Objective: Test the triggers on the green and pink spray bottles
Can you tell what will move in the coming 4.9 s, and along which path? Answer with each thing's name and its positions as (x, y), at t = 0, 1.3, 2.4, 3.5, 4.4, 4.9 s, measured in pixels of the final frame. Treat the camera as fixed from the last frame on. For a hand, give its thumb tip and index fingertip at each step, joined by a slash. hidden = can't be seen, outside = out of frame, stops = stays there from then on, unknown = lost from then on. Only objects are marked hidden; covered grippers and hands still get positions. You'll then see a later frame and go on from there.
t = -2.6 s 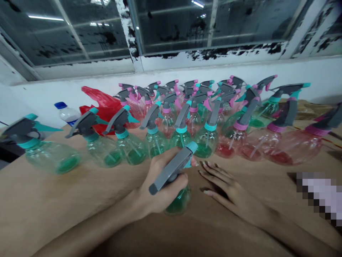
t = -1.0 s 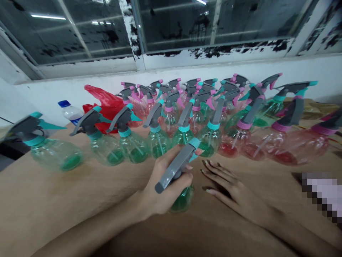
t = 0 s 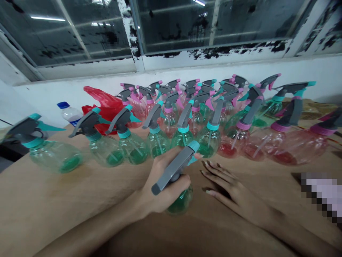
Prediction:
green spray bottle with grey and teal trigger: hidden (178, 185) (180, 179) (102, 200) (77, 158) (76, 153)
green spray bottle with grey and teal trigger: (102, 143) (102, 143) (102, 143) (102, 143) (102, 147) (99, 151)

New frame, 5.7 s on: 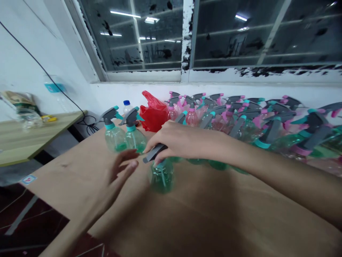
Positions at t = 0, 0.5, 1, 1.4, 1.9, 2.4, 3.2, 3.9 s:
green spray bottle with grey and teal trigger: (160, 168) (221, 193) (233, 193) (236, 192) (234, 191) (234, 192) (235, 188) (235, 189)
left hand: (137, 161)/(138, 153) (233, 217)/(225, 177) (255, 218)/(242, 159) (281, 215)/(288, 173) (255, 183)/(278, 174) (258, 181)/(268, 181) (256, 180)/(261, 168) (254, 179)/(264, 168)
right hand: (155, 165)/(148, 157) (241, 198)/(217, 160) (284, 217)/(260, 170) (249, 232)/(235, 193) (246, 225)/(234, 192) stops

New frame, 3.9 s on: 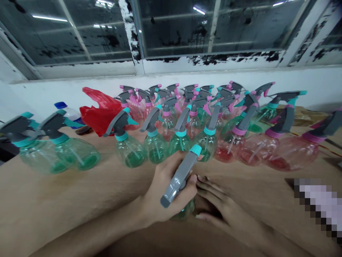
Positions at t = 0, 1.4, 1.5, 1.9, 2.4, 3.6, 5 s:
left hand: (193, 178)/(201, 163) (191, 177)/(200, 167) (192, 177)/(199, 166) (193, 177)/(202, 160) (194, 177)/(202, 160) (191, 183)/(199, 178) (196, 179)/(204, 163)
right hand: (202, 216)/(193, 187) (202, 216)/(193, 187) (202, 216)/(193, 188) (202, 216)/(193, 188) (202, 216)/(193, 188) (205, 210)/(196, 184) (205, 210)/(197, 184)

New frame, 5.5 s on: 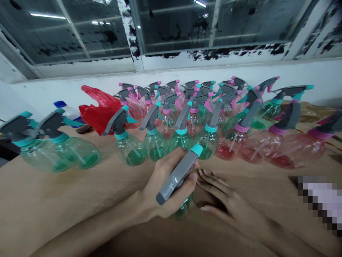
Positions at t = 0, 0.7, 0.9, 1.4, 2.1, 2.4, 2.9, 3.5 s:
left hand: (194, 176)/(200, 173) (194, 173)/(200, 157) (196, 175)/(202, 159) (196, 174)/(201, 159) (196, 174)/(201, 167) (196, 172)/(198, 171) (194, 171)/(200, 157) (197, 179)/(192, 160)

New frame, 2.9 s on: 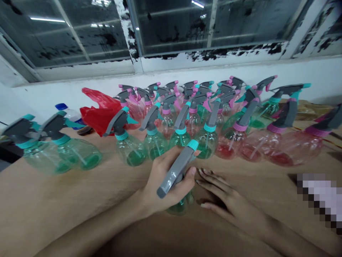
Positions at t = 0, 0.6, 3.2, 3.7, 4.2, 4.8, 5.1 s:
green spray bottle with grey and teal trigger: (178, 183) (180, 183) (98, 147) stops
green spray bottle with grey and teal trigger: (128, 143) (128, 143) (115, 157) (138, 211) (175, 195) (173, 183) (172, 184)
left hand: (193, 169)/(199, 155) (196, 177)/(191, 159) (77, 173)/(76, 164) (156, 228)/(159, 173) (185, 186)/(196, 172) (183, 174)/(195, 153) (184, 173)/(197, 155)
right hand: (207, 205)/(198, 180) (206, 205)/(197, 181) (107, 146)/(115, 140) (125, 202)/(136, 194) (203, 178)/(187, 153) (206, 199)/(198, 178) (206, 197)/(197, 178)

